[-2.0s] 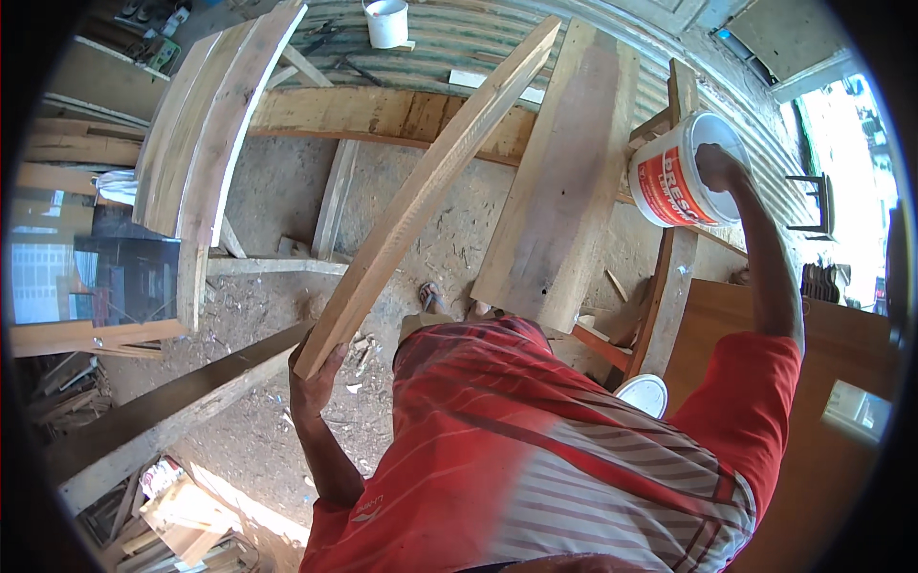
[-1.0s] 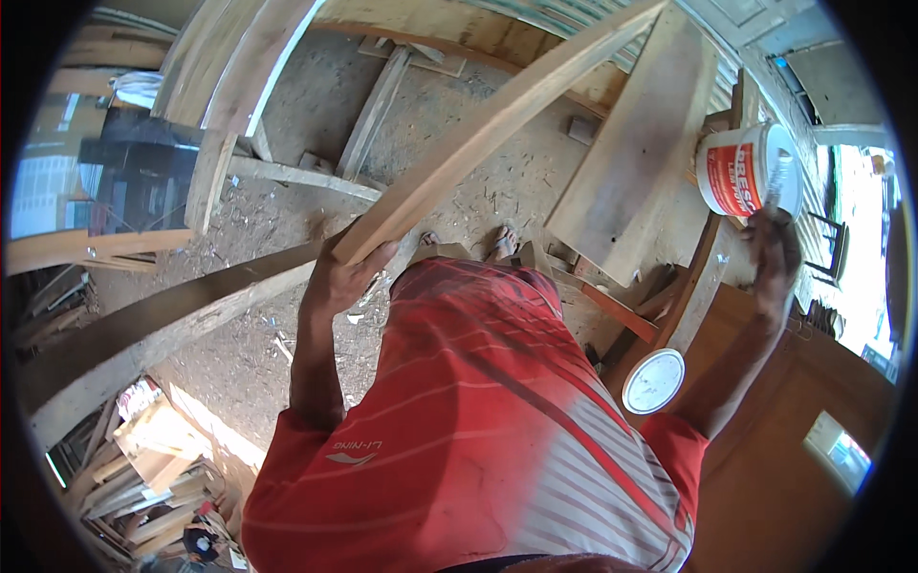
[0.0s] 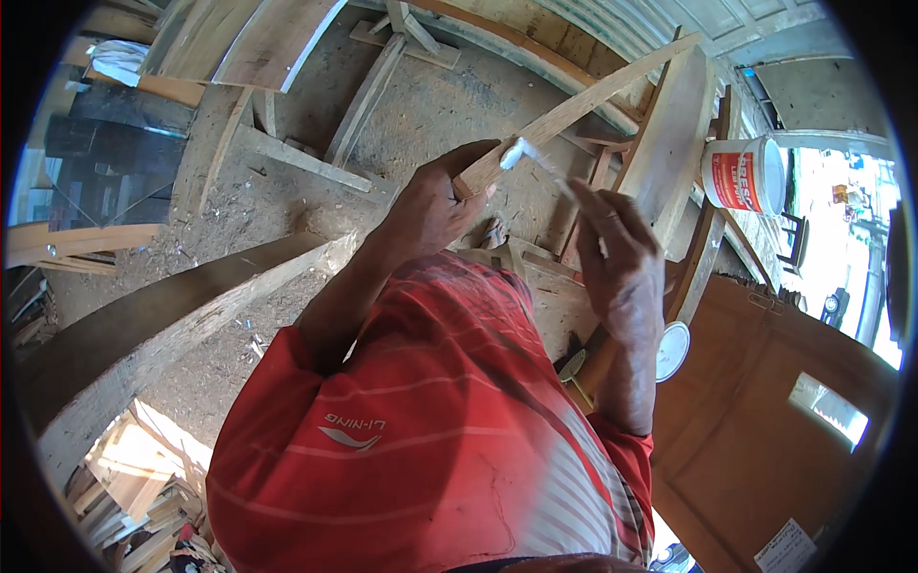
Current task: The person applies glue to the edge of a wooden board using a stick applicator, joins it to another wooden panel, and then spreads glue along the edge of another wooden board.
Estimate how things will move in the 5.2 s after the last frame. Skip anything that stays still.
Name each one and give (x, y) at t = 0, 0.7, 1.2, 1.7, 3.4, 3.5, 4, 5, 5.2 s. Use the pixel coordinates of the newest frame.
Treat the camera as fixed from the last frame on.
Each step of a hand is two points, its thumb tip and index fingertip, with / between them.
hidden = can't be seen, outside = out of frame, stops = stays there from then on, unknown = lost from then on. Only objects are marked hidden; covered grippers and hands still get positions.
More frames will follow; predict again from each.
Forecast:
long narrow wooden board: (581, 106) (602, 85) (579, 104) (593, 88) (570, 116) (571, 116) (572, 116) (566, 114) (565, 112)
glue applicator stick: (548, 168) (526, 192) (528, 190) (534, 170) (498, 211) (500, 211) (516, 183) (497, 181) (519, 176)
left hand: (492, 183)/(500, 147) (461, 173)/(471, 141) (484, 191)/(487, 145) (456, 193)/(463, 168) (486, 202)/(507, 147) (485, 204)/(506, 149) (480, 209)/(496, 153) (475, 205)/(485, 154) (475, 202)/(482, 152)
right hand: (579, 228)/(572, 187) (546, 248)/(544, 202) (557, 251)/(558, 206) (549, 237)/(548, 186) (537, 254)/(532, 218) (540, 250)/(531, 215) (542, 241)/(536, 206) (532, 241)/(520, 201) (542, 232)/(531, 194)

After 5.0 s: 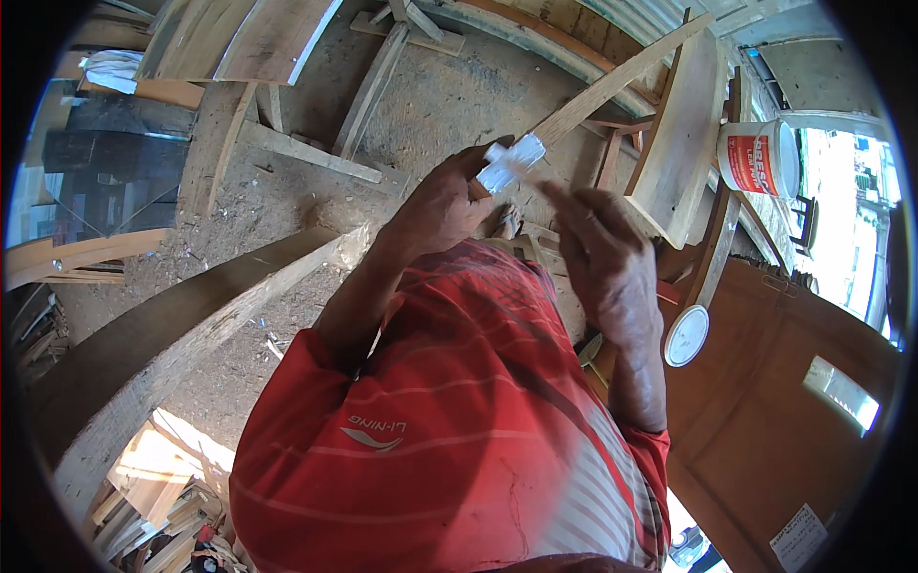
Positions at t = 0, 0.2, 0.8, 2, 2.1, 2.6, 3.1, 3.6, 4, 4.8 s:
long narrow wooden board: (588, 100) (587, 98) (588, 97) (561, 97) (564, 92) (557, 69) (557, 69) (538, 75) (578, 89) (586, 85)
glue applicator stick: (525, 172) (548, 167) (521, 180) (735, 132) (787, 147) hidden hidden hidden (687, 113) (603, 112)
left hand: (500, 197)/(507, 144) (499, 194)/(504, 142) (491, 191)/(504, 142) (460, 191)/(467, 154) (453, 195)/(455, 165) (423, 207)/(401, 190) (441, 205)/(409, 183) (429, 212)/(406, 195) (468, 199)/(458, 171) (478, 186)/(476, 150)
right hand: (563, 232)/(551, 192) (573, 224)/(563, 185) (567, 222)/(553, 187) (741, 187)/(745, 160) (788, 182)/(790, 166) (757, 173)/(753, 168) (754, 167)/(754, 173) (808, 192)/(798, 188) (704, 155)/(698, 124) (623, 158)/(614, 127)

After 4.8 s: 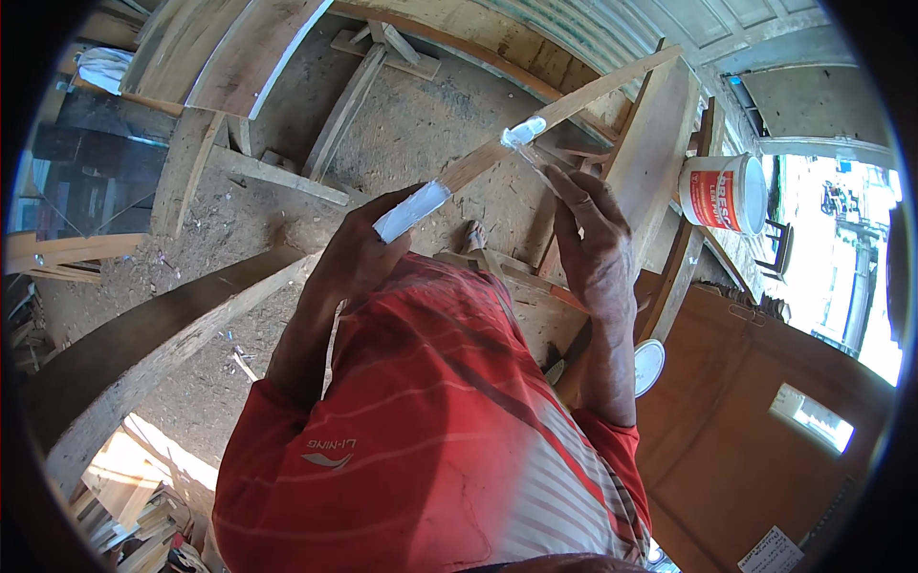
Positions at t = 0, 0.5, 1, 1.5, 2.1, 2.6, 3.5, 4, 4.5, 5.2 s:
glue applicator stick: (536, 160) (513, 174) (537, 156) (462, 224) (495, 165) (440, 225) (464, 199) (451, 208) (501, 175) (477, 179)
right hand: (556, 207)/(545, 177) (539, 220)/(524, 190) (566, 195)/(556, 162) (510, 250)/(494, 217) (529, 218)/(521, 181) (494, 253)/(483, 217) (513, 242)/(500, 204) (501, 244)/(486, 212) (533, 221)/(527, 187) (511, 227)/(503, 194)

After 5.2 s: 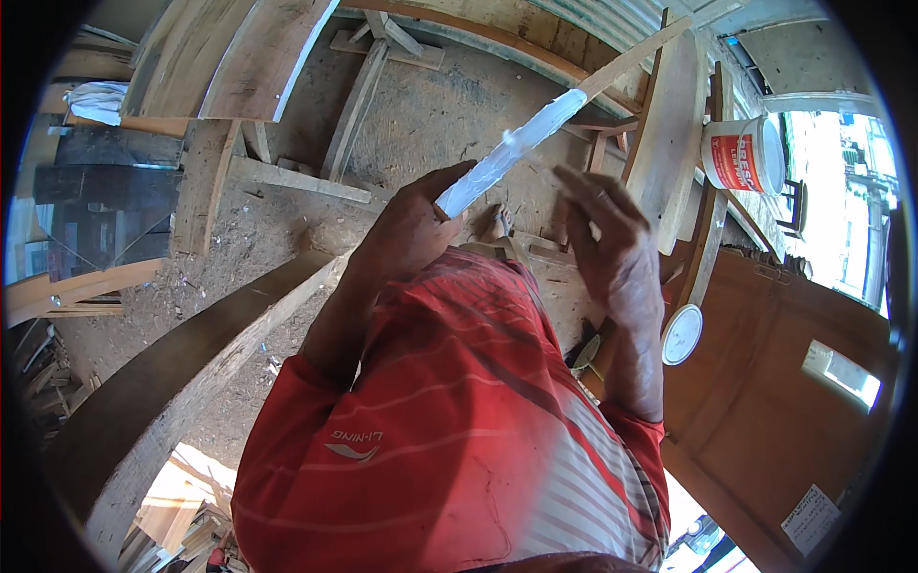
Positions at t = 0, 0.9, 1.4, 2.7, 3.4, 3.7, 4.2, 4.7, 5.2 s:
long narrow wooden board: (562, 109) (565, 111) (569, 136) (566, 129) (560, 125) (563, 118) stops
glue applicator stick: (535, 159) (557, 145) (609, 113) (542, 195) (522, 184) (554, 131) (510, 195) (492, 201) (487, 208)
right hand: (572, 204)/(562, 172) (589, 191)/(586, 162) (643, 128)/(643, 125) (584, 234)/(574, 205) (565, 231)/(552, 194) (586, 192)/(576, 156) (543, 251)/(531, 211) (536, 253)/(516, 214) (543, 244)/(520, 211)

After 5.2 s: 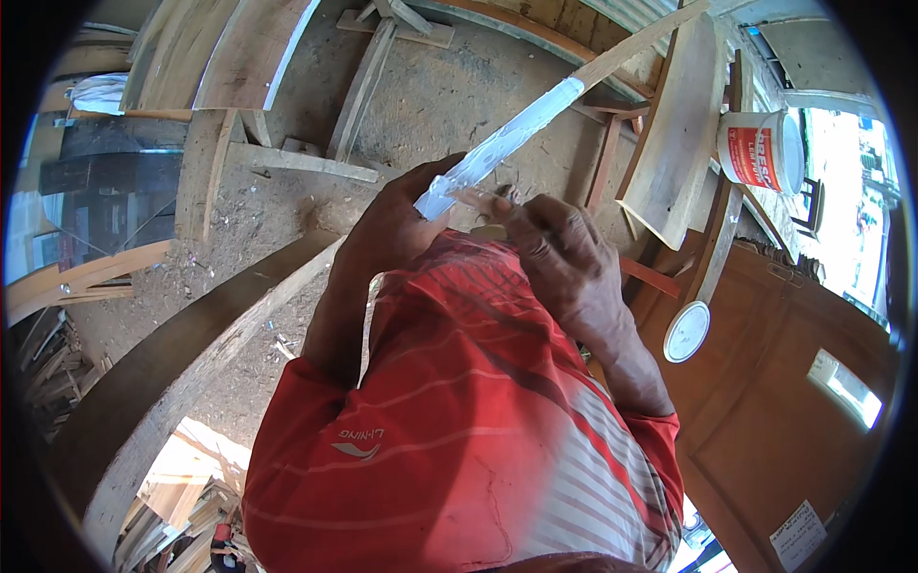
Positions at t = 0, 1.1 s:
glue applicator stick: (473, 198) (642, 83)
right hand: (535, 237)/(507, 203) (654, 131)/(651, 100)

